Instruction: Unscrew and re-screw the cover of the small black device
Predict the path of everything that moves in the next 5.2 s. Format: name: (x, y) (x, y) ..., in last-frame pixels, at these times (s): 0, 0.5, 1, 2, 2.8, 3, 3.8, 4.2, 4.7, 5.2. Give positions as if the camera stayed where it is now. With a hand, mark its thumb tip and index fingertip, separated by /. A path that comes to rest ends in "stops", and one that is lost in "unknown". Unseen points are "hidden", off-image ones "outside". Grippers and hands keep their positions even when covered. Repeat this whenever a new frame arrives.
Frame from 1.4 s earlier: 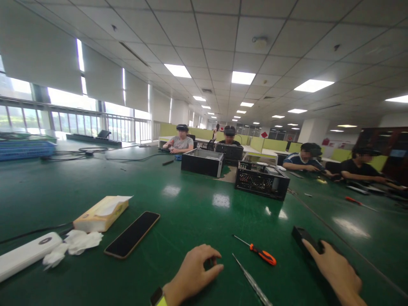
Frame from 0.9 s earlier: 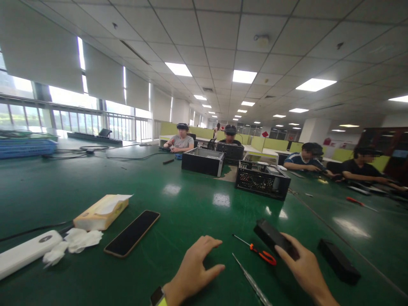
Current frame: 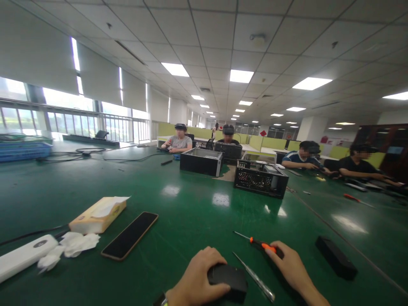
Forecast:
orange and black screwdriver: (259, 244) (265, 249) (263, 250) (245, 240) (249, 246) (249, 245) (253, 250) (244, 254) stops
left hand: (227, 291)/(228, 270) (229, 288)/(228, 270) (228, 290)/(231, 268) (230, 297)/(221, 270) (231, 293)/(222, 270) (230, 292)/(223, 269) (231, 296)/(223, 268) (230, 301)/(223, 269) stops
right hand: (268, 246)/(268, 248) (281, 241)/(276, 236) (280, 242)/(275, 236) (244, 228)/(249, 231) (252, 236)/(256, 238) (255, 236)/(249, 229) (257, 239)/(254, 235) (247, 242)/(247, 241) (247, 241)/(247, 240) (247, 246)/(244, 238)

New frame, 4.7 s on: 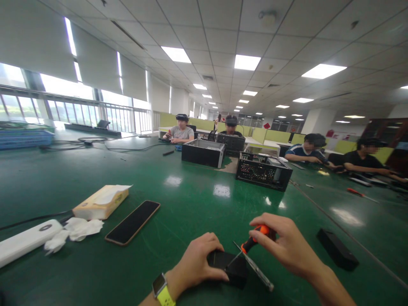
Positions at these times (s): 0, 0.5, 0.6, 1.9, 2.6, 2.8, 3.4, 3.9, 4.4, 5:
orange and black screwdriver: (248, 246) (247, 246) (247, 250) (248, 258) (246, 252) (244, 251) (249, 256) (249, 257) (248, 252) (250, 259)
right hand: (251, 232)/(250, 231) (250, 237)/(247, 229) (249, 245)/(245, 231) (252, 257)/(242, 241) (252, 250)/(243, 230) (250, 252)/(251, 243) (251, 249)/(272, 255) (253, 249)/(275, 256) (256, 246)/(265, 249) (257, 255)/(271, 257)

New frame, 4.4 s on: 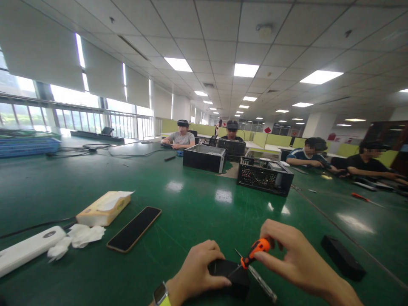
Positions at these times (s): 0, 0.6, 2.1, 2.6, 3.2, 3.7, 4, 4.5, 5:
orange and black screwdriver: (248, 259) (250, 266) (252, 266) (251, 263) (259, 263) (257, 258) (257, 261) (253, 259) (255, 250)
right hand: (256, 253)/(265, 256) (258, 263)/(272, 265) (259, 260)/(275, 261) (264, 261)/(275, 260) (268, 261)/(285, 261) (272, 258)/(277, 256) (263, 255)/(282, 262) (259, 254)/(270, 256) (264, 242)/(261, 241)

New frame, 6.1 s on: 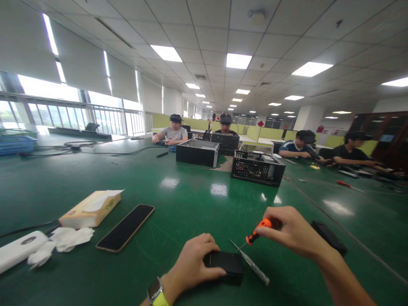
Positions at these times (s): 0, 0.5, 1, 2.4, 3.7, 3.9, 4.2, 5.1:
small black rectangular device: (224, 266) (225, 266) (223, 268) (224, 265) (231, 276) (248, 249) (302, 225) (302, 226)
small black rectangular device: (330, 237) (330, 237) (330, 237) (330, 237) (330, 237) (330, 237) (309, 240) (245, 249)
clear tester screwdriver: (252, 264) (252, 264) (252, 264) (260, 269) (265, 265) stops
left hand: (226, 277)/(220, 256) (227, 277)/(220, 257) (226, 279)/(219, 258) (226, 276)/(220, 258) (233, 293)/(228, 264) (228, 277)/(224, 241) (221, 261)/(221, 245) (229, 280)/(225, 233)
right hand: (255, 229)/(267, 233) (257, 231)/(272, 237) (267, 235)/(266, 232) (267, 278)/(270, 277) (240, 297)/(232, 264) (255, 257)/(252, 243) (300, 224)/(311, 227) (255, 258)/(250, 237)

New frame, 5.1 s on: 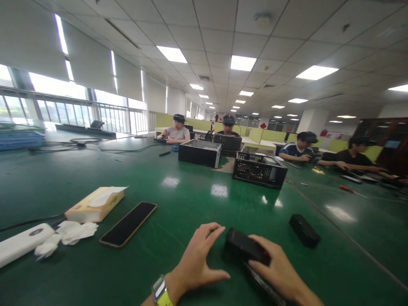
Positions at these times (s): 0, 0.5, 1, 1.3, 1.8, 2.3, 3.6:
small black rectangular device: (247, 247) (228, 266) (228, 265) (228, 265) (227, 266) (233, 268) (234, 272)
orange and black screwdriver: (258, 243) (260, 241) (267, 243) (267, 243) (250, 229) (246, 235) (236, 232)
left hand: (229, 279)/(226, 232) (227, 276)/(227, 256) (225, 274)/(226, 257) (225, 274)/(226, 257) (226, 275)/(226, 256) (240, 264)/(236, 239) (245, 284)/(245, 250)
right hand: (255, 259)/(251, 238) (267, 247)/(267, 246) (277, 233)/(272, 236) (277, 235)/(273, 237) (247, 215)/(244, 214) (241, 228)/(242, 221) (297, 219)/(303, 220)

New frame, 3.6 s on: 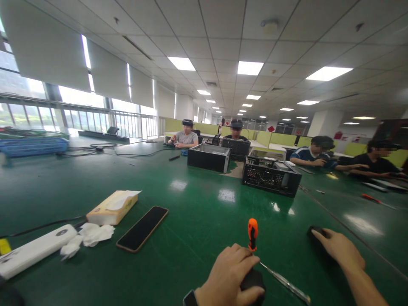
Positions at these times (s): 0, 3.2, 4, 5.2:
small black rectangular device: (252, 286) (253, 284) (253, 285) (245, 281)
orange and black screwdriver: (252, 242) (255, 245) (255, 246) (263, 245)
left hand: (263, 300)/(262, 262) (267, 305)/(261, 264) (268, 305)/(261, 264) (250, 299)/(244, 262)
right hand: (316, 230)/(323, 231) (312, 227)/(318, 229) (315, 229)/(324, 233) (268, 236)/(264, 232)

